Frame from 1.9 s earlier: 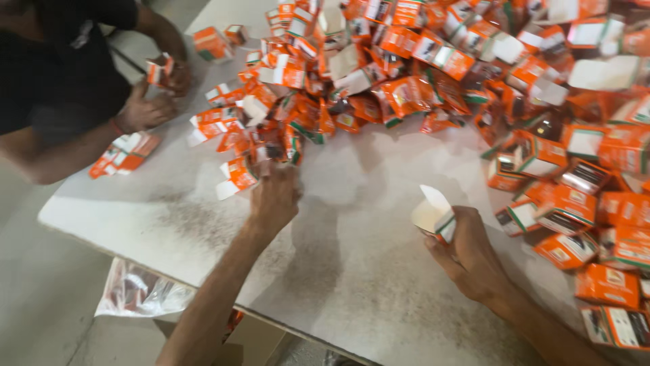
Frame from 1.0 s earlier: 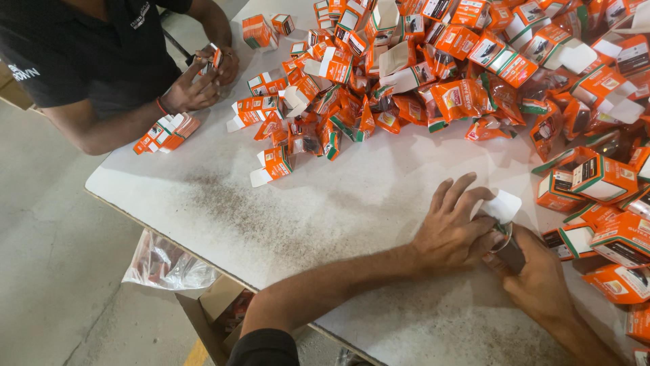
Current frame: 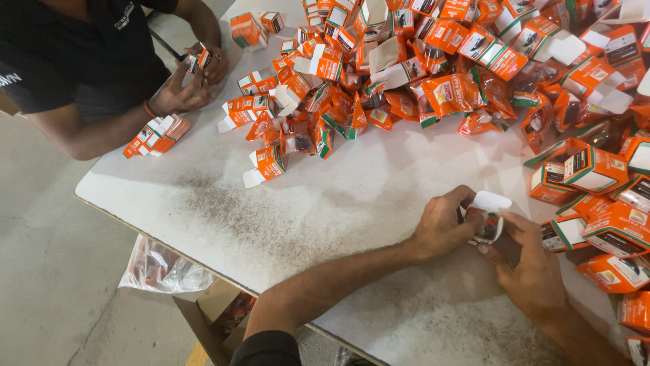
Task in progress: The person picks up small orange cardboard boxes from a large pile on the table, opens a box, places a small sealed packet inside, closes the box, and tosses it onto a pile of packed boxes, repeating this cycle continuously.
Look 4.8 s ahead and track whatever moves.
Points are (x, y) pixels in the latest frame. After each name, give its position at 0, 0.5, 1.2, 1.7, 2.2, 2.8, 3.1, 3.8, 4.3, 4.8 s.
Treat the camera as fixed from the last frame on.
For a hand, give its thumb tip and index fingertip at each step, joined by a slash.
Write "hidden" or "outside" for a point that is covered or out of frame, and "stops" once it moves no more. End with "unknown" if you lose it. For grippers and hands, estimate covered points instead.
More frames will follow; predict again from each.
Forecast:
small orange cardboard box: (485, 223) (486, 232) (494, 240) hidden hidden hidden hidden hidden hidden hidden
small orange cardboard box: hidden hidden hidden hidden (459, 214) (479, 232) (480, 231) (486, 230) (492, 233) (485, 232)
small orange sealed packet: hidden hidden hidden hidden hidden (395, 153) (432, 192) (497, 229) (498, 233) (488, 238)
left hand: (482, 220)/(474, 206) (488, 229)/(486, 216) (479, 255)/(494, 243) (395, 92)/(385, 66) (426, 181)/(442, 184) (380, 183)/(394, 151) (428, 204)/(427, 180) (493, 251)/(502, 220) (494, 237)/(487, 197) (494, 228)/(478, 218)
right hand: (484, 248)/(507, 215) (489, 255)/(503, 231) (489, 259)/(519, 230) (571, 218)/outside (486, 254)/(518, 200) (479, 259)/(498, 220) (478, 260)/(499, 220) (495, 263)/(503, 221) (490, 266)/(507, 225) (488, 265)/(518, 225)

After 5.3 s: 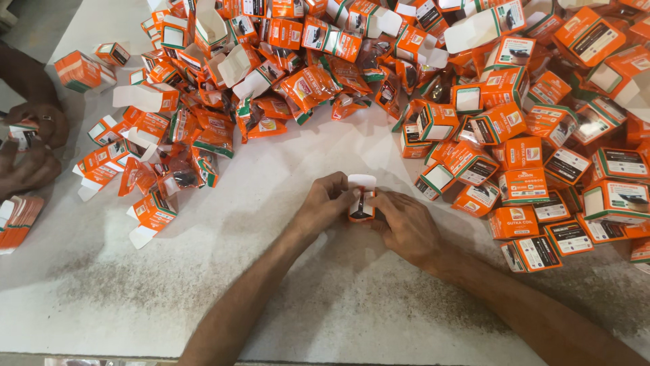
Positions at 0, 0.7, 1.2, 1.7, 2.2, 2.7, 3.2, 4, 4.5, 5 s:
small orange cardboard box: (362, 201) (379, 206) (376, 198) (474, 97) stops
small orange cardboard box: hidden hidden hidden outside (393, 185) (372, 204) (372, 203) (369, 202) (370, 201) (364, 204)
small orange sealed packet: hidden hidden hidden hidden hidden hidden (312, 175) (280, 154) (368, 211) (364, 206)
small orange sealed packet: (265, 126) (265, 126) (265, 126) (265, 126) (265, 126) (276, 119) (299, 154) (309, 175) stops
left hand: (356, 191)/(356, 192) (366, 220)/(364, 207) (360, 220)/(359, 201) (281, 53)/(290, 2) (368, 207)/(366, 176) (285, 132)/(269, 102) (317, 179)/(306, 162) (290, 166)/(284, 147) (363, 218)/(366, 193) (364, 197)/(366, 190)
right hand: (373, 225)/(370, 201) (369, 223)/(382, 192) (389, 209)/(384, 180) (370, 230)/(360, 199) (385, 201)/(382, 175) (365, 224)/(371, 188) (367, 223)/(373, 186) (375, 225)/(378, 188) (378, 228)/(376, 191) (372, 228)/(378, 193)

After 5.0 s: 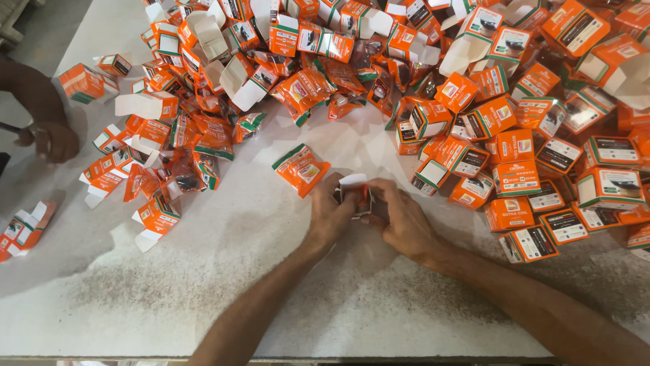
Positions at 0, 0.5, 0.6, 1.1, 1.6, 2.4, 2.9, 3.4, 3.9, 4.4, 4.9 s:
small orange cardboard box: (356, 196) (358, 197) (358, 198) (363, 203) (365, 206) (577, 90) stops
small orange cardboard box: (236, 76) (236, 76) (236, 76) (236, 76) (236, 76) (270, 86) (375, 192) (370, 198) stops
small orange sealed packet: (301, 170) (301, 170) (301, 170) (301, 170) (301, 170) (301, 170) (302, 170) (345, 206) (371, 200) (368, 199) hidden
left hand: (356, 190)/(357, 183) (353, 194)/(353, 186) (355, 197)/(358, 182) (363, 216)/(364, 202) (359, 226)/(363, 208) (253, 104)/(256, 92) (301, 201)/(322, 163) (342, 212)/(340, 201) (367, 202)/(367, 186) (364, 185)/(363, 184) (363, 187)/(361, 188)
right hand: (364, 219)/(368, 185) (366, 219)/(365, 195) (366, 219)/(369, 197) (366, 217)/(377, 191) (376, 220)/(368, 188) (369, 216)/(379, 169) (372, 212)/(375, 175) (373, 220)/(375, 187) (372, 221)/(375, 183) (372, 219)/(374, 183) (372, 216)/(375, 191)

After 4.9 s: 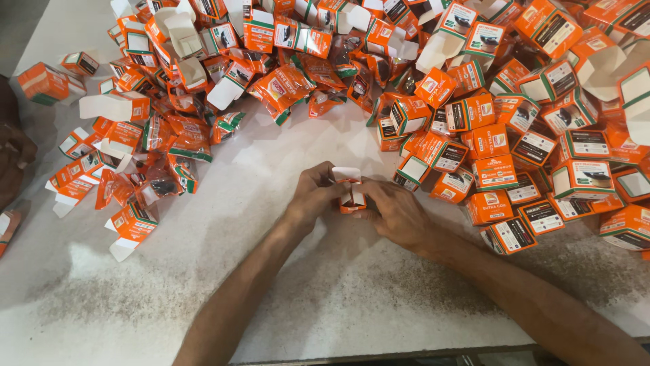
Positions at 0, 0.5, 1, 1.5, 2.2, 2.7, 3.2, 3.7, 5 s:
small orange cardboard box: (350, 193) (354, 198) (360, 201) (490, 75) (513, 74) stops
small orange cardboard box: (259, 33) (259, 33) (259, 33) (259, 33) (359, 181) (347, 194) (351, 200) (347, 191) (352, 206)
small orange sealed packet: (226, 126) (226, 126) (226, 126) (226, 126) (226, 126) (254, 143) (344, 197) (344, 192) hidden
left hand: (346, 184)/(345, 185) (349, 213)/(352, 191) (349, 218)/(353, 208) (289, 117)/(275, 94) (347, 188)/(347, 153) (255, 163)/(263, 141) (345, 212)/(348, 201) (346, 189)/(331, 166) (350, 218)/(351, 196)
right hand: (356, 213)/(358, 188) (355, 212)/(370, 184) (359, 213)/(362, 187) (378, 179)/(399, 138) (353, 204)/(369, 154) (347, 215)/(350, 177) (363, 213)/(351, 183) (357, 215)/(356, 184) (358, 213)/(365, 187)

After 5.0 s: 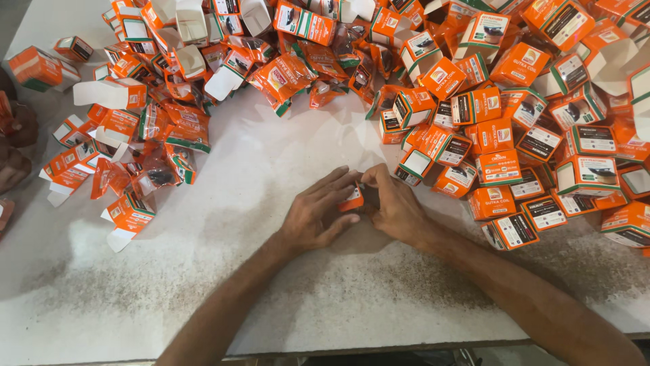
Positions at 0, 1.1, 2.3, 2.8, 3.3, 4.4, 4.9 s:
small orange cardboard box: (351, 198) (479, 68) stops
small orange cardboard box: (230, 75) (234, 71) (345, 186) (348, 187) (342, 185) (347, 189) (347, 189)
small orange sealed packet: (281, 79) (281, 79) (282, 144) (342, 189) (344, 189) hidden hidden
left hand: (350, 210)/(351, 188) (220, 73)/(215, 47) (285, 154)/(284, 129) (342, 202)/(348, 180) (342, 181)/(338, 171) (345, 202)/(346, 187) (335, 207)/(342, 187)
right hand: (357, 205)/(366, 179) (366, 182)/(375, 146) (351, 209)/(356, 175) (357, 209)/(355, 179) (352, 208)/(359, 174) (353, 205)/(366, 179) (358, 205)/(348, 182)

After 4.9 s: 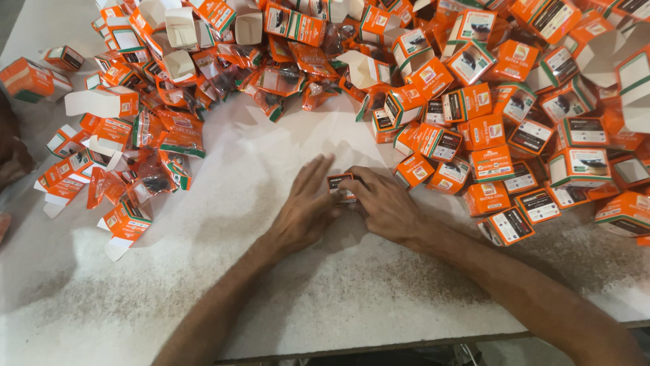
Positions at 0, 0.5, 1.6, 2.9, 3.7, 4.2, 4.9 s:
small orange cardboard box: (343, 188) (511, 87) hidden hidden hidden hidden hidden
small orange cardboard box: (367, 70) (374, 73) (345, 174) (348, 170) (352, 168) stops
small orange sealed packet: hidden hidden (291, 161) (346, 176) (356, 171) (356, 172) hidden
left hand: (332, 207)/(337, 187) (353, 56)/(354, 42) (296, 175)/(293, 147) (341, 184)/(344, 162) (351, 169)/(344, 161) (354, 166)/(347, 159) (352, 158)/(351, 157)
right hand: (355, 204)/(343, 181) (371, 172)/(383, 131) (349, 198)/(353, 163) (354, 199)/(354, 172) (350, 195)/(353, 157) (355, 192)/(365, 151) (360, 186)/(356, 159)

